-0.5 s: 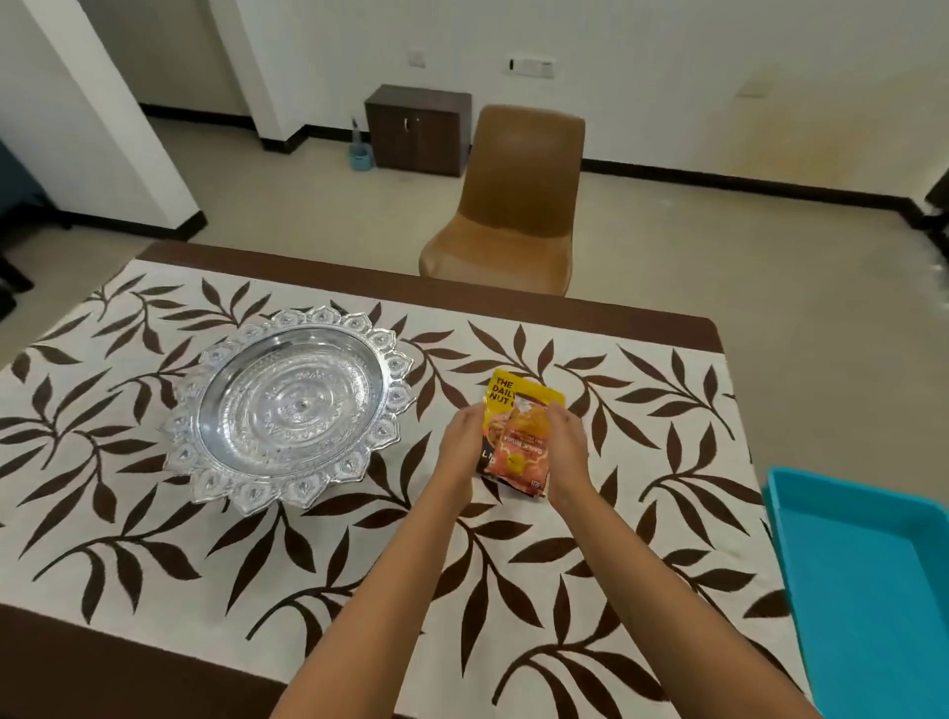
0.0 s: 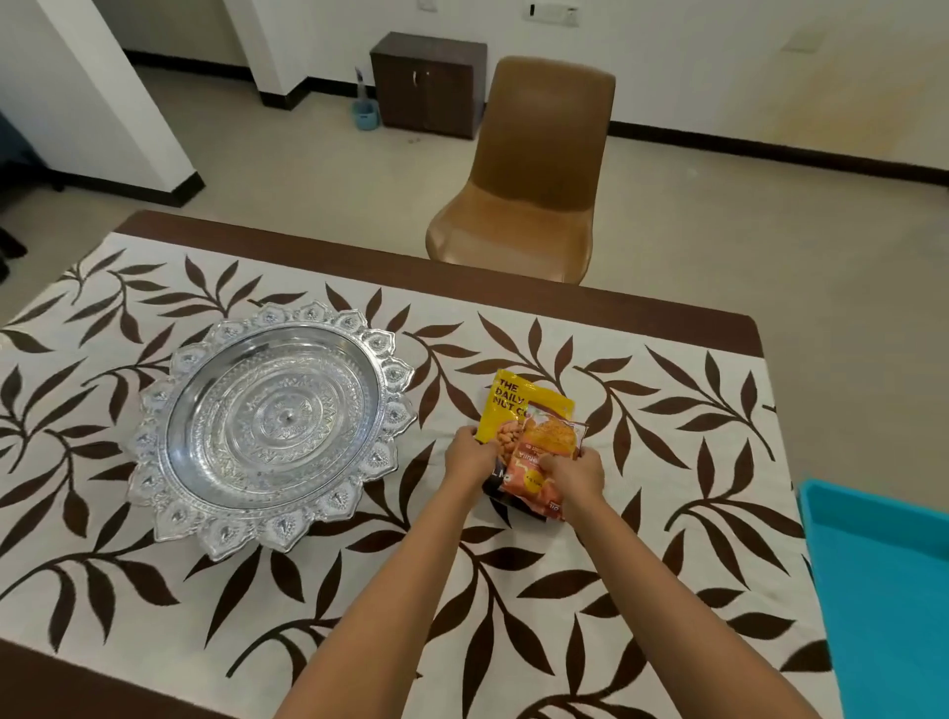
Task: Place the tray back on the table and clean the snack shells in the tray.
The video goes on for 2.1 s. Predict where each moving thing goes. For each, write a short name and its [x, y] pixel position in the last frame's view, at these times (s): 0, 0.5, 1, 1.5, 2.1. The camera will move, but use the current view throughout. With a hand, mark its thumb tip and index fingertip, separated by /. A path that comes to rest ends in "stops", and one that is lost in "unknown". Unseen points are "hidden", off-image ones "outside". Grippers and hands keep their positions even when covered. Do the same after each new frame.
yellow almond packet: [516, 433] [409, 328] [192, 412] [206, 403] [192, 405]
small orange snack packet: [540, 461] [473, 348] [318, 415] [311, 410] [304, 409]
left hand: [494, 443]/[490, 432] [382, 354]/[395, 336] [138, 419]/[138, 392] [237, 406]/[237, 362] [236, 419]/[264, 355]
right hand: [544, 459]/[570, 449] [473, 351]/[491, 323] [328, 404]/[363, 370] [248, 433]/[304, 364] [244, 432]/[298, 352]

